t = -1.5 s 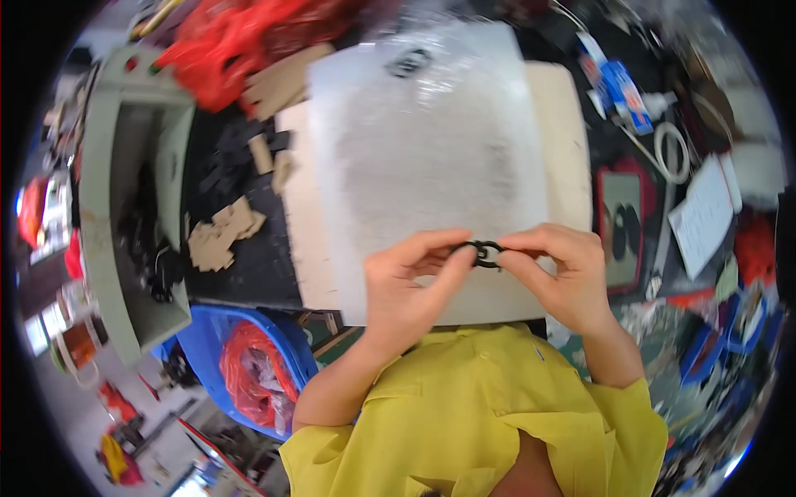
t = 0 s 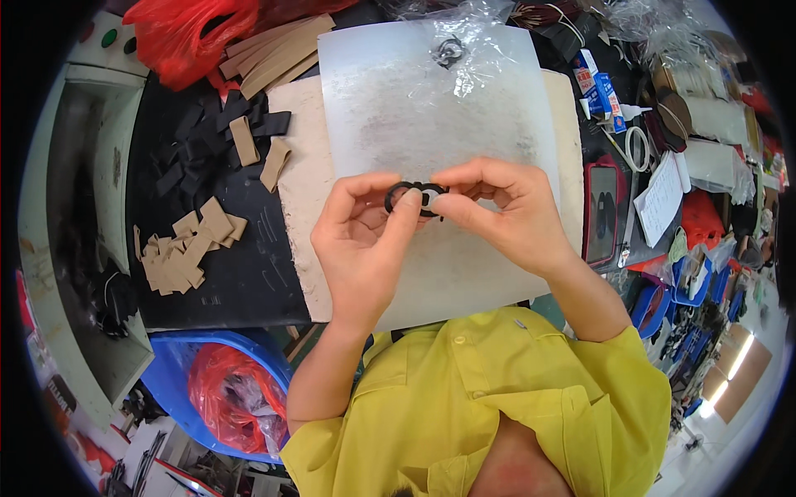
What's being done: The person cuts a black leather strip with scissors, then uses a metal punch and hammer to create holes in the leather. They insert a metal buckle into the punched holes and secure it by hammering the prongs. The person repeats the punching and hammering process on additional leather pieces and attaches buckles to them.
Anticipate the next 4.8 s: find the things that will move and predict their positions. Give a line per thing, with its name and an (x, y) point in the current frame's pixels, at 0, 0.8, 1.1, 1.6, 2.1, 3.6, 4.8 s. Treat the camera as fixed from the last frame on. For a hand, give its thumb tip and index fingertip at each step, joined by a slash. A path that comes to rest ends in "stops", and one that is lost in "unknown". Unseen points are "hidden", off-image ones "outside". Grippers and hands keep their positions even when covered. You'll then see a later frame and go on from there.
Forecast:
black interlocking-ring metal buckle: (417, 199) (430, 215) (421, 187) (432, 197) stops
clear plastic bag with buckles: (463, 47) (463, 47) (463, 47) (470, 7) (446, 8) stops
black leather strip with tan backing: hidden hidden hidden hidden (231, 60) hidden (252, 40)
left hand: (412, 195)/(400, 173) (417, 213)/(408, 192) (408, 189)/(403, 169) (262, 86)/(256, 75) (198, 100)/(195, 100) (209, 86)/(207, 68) (215, 49)/(227, 36)
right hand: (441, 201)/(434, 182) (459, 228)/(460, 208) (484, 73)/(495, 36) outside (328, 17)/(316, 16) (284, 60)/(277, 54) (274, 20)/(268, 11)

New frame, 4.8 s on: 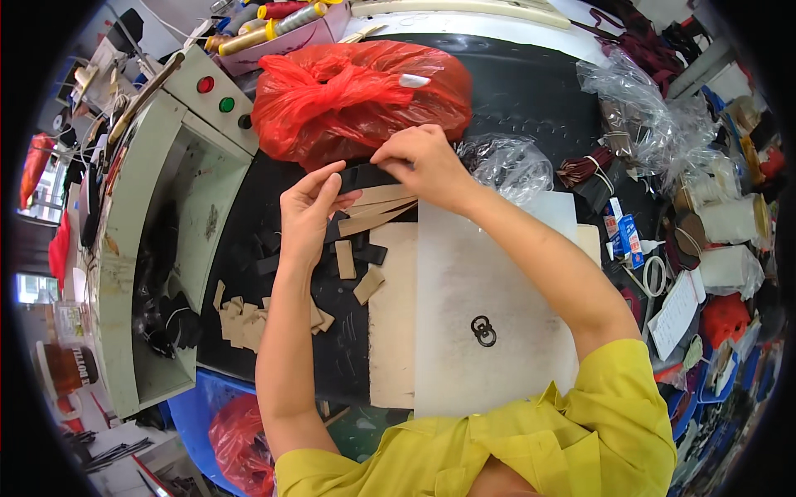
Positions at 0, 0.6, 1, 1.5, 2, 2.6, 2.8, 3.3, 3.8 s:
black interlocking-ring metal buckle: (483, 331) (483, 331) (483, 331) (483, 331) (483, 331) (461, 334) (490, 359) (526, 340) (526, 340)
black leather strip: hidden (378, 214) (383, 218) (431, 235) (501, 289) (503, 354) (496, 355) (483, 354) (485, 353)
black leather strip with tan backing: (363, 176) (368, 198) (371, 213) (375, 231) (393, 200) stops
steel ruler: hidden hidden (639, 346) (639, 346) (639, 346) (639, 346) (639, 346) (639, 346) (654, 298)
left hand: (335, 177)/(343, 165) (327, 199)/(323, 186) (349, 230)/(336, 206) (397, 235)/(398, 223) (354, 240)/(350, 218) (456, 342)/(459, 330) (479, 368)/(483, 361) (462, 377)/(471, 367) (460, 369)/(469, 361)
right hand: (384, 168)/(380, 159) (398, 208)/(396, 201) (405, 205)/(399, 198) (441, 247)/(437, 225) (527, 288)/(524, 283) (534, 354)/(538, 341) (513, 373)/(515, 353) (595, 314)/(597, 307) (637, 343)/(650, 336)

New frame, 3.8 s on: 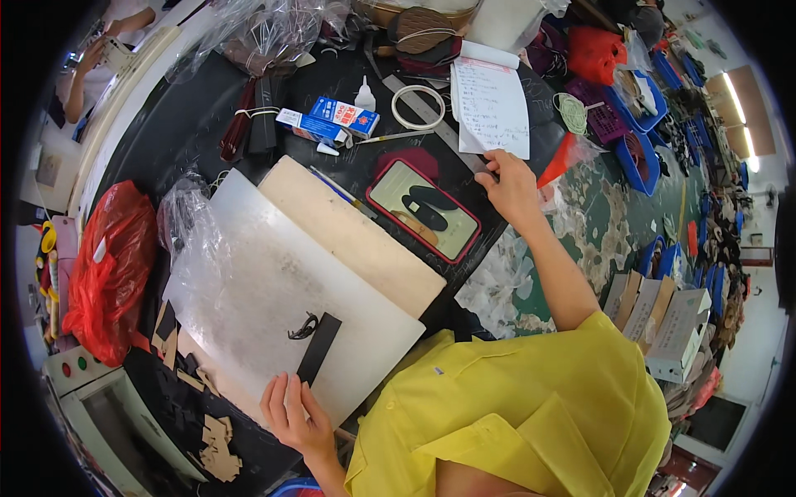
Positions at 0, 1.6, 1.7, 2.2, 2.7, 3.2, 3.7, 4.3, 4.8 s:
black leather strip: (317, 349) (310, 353) (310, 353) (321, 345) (322, 336) (314, 375) (314, 375) (312, 353) (302, 377)
steel ruler: (438, 124) (356, 332) (355, 333) (350, 354) stops
white notepad: (490, 102) (551, 121) (547, 120) (546, 140) stops
large scissors with green and yellow handles: hidden (469, 86) (469, 86) (477, 74) (546, 93) (460, 280) (535, 197) (355, 272) (328, 295)
wide black leather scrap: hidden hidden hidden hidden (517, 102) (429, 331) hidden hidden hidden
left hand: (299, 386)/(293, 378) (341, 394)/(334, 381) (340, 395)/(333, 382) (329, 379)/(316, 371) (322, 359)/(307, 347) (411, 361)/(382, 323) (390, 336)/(382, 326) (316, 362)/(304, 350) (306, 383)/(295, 380)
right hand: (482, 174)/(489, 153) (549, 76)/(534, 56) (543, 74)/(527, 53) (505, 80)/(491, 60) (527, 120)/(532, 91) (446, 344)/(439, 297) (497, 219)/(509, 197) (375, 278)/(361, 267) (340, 313)/(325, 298)

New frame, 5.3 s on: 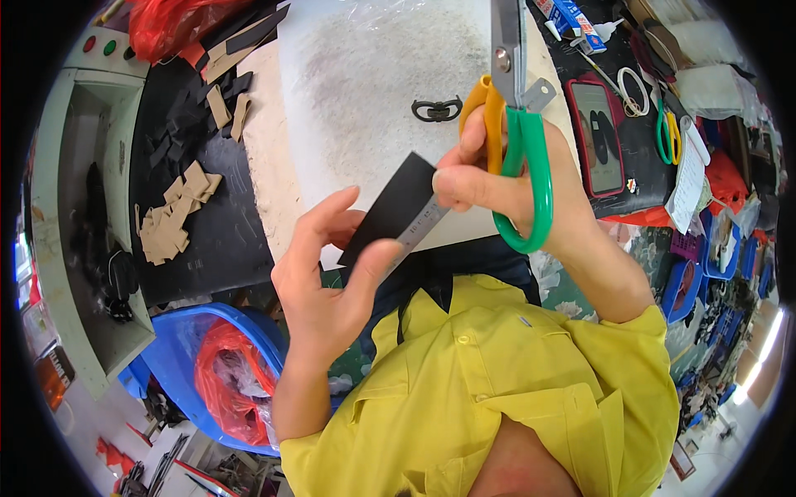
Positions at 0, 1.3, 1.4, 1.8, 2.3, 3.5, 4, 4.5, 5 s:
black leather strip: (388, 214) (368, 302) (375, 312) (424, 295) (422, 302) (415, 303) (415, 281) stops
large scissors with green and yellow handles: (510, 112) (509, 128) (536, 183) (451, 246) (433, 256) (440, 261) (445, 212) (459, 197) (453, 193)
left hand: (371, 236)/(363, 206) (362, 307)/(369, 311) (373, 323)/(379, 326) (424, 310)/(428, 311) (417, 323)/(417, 325) (414, 319)/(417, 323) (404, 298)/(411, 303) (404, 298)/(411, 294) (402, 295)/(411, 294)
right hand: (441, 181)/(457, 157) (517, 160)/(528, 130) (497, 216)/(507, 185) (439, 296)/(465, 275) (423, 303)/(454, 282) (439, 295)/(450, 273) (440, 250)/(458, 234) (442, 245)/(456, 225) (438, 245)/(453, 226)

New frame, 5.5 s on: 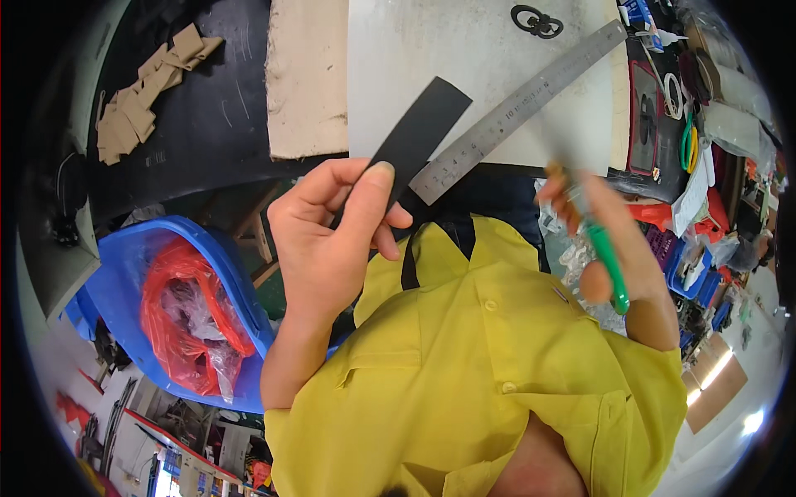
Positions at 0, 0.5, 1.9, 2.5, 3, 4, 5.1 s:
black leather strip: (408, 143) (440, 142) (436, 97) (442, 94) (521, 151) (406, 159) (447, 123)
large scissors with green and yellow handles: (575, 199) (502, 212) (540, 170) outside (631, 55) (536, 169) (540, 179)
left hand: (384, 176)/(391, 177) (422, 165)/(424, 170) (278, 96)/(283, 94) (428, 116)/(428, 80) (515, 160)/(501, 115) (410, 157)/(416, 151) (463, 115)/(457, 120)
right hand: (542, 261)/(550, 203) (503, 275)/(496, 236) (542, 247)/(537, 215) (611, 5)/outside (559, 127)/(570, 101) (523, 217)/(511, 222) (554, 263)/(511, 209)

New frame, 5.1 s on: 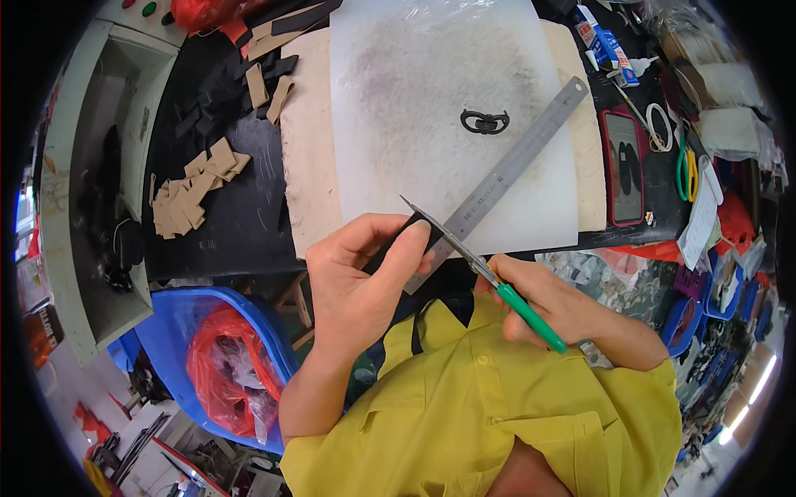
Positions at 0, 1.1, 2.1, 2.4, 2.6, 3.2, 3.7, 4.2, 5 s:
black interlocking-ring metal buckle: (485, 122) (485, 122) (485, 122) (485, 122) (485, 122) (485, 122) (519, 76) (513, 156) (501, 141)
black leather strip: (410, 236) (413, 232) (425, 219) (431, 218) (432, 220) (405, 171) stops
steel ruler: (500, 181) (500, 181) (500, 181) (500, 181) (500, 181) (500, 181) (491, 193) (458, 86) (458, 86)
large scissors with green and yellow handles: (485, 272) (487, 269) (494, 256) (500, 260) (501, 263) (512, 33) (490, 19) stops
left hand: (417, 231)/(419, 232) (422, 226)/(425, 229) (433, 207)/(434, 217) (436, 207)/(438, 220) (437, 209)/(438, 222) (415, 211)/(402, 183) (414, 252)/(427, 240) (365, 161)/(364, 142) (414, 240)/(410, 223)
right hand: (498, 338)/(487, 289) (487, 331)/(502, 290) (494, 318)/(515, 285) (500, 320)/(519, 291) (501, 321)/(522, 293) (528, 50)/(534, 23) (531, 84)/(518, 82) (515, 159)/(509, 142) (522, 158)/(501, 127)

